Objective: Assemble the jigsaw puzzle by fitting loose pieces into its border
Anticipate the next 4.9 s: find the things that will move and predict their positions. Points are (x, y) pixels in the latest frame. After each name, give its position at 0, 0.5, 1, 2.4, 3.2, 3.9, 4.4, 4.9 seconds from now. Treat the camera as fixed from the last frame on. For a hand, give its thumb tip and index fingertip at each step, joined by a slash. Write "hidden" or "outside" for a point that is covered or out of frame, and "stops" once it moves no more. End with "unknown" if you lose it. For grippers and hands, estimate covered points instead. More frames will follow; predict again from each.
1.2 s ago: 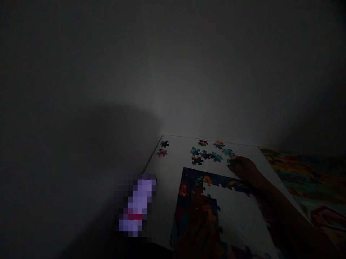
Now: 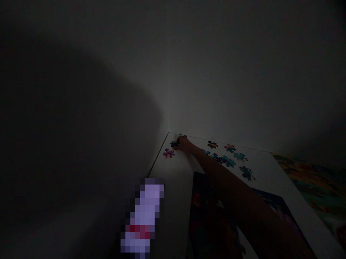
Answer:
dark blue jigsaw piece: (175, 144) (195, 144) (240, 165) (239, 176) (256, 166) (268, 167) (265, 166) (263, 167)
right hand: (173, 149)/(176, 141) (193, 144)/(200, 143) (230, 168)/(230, 162) (230, 179)/(228, 169) (248, 164)/(249, 162) (265, 166)/(264, 162) stops

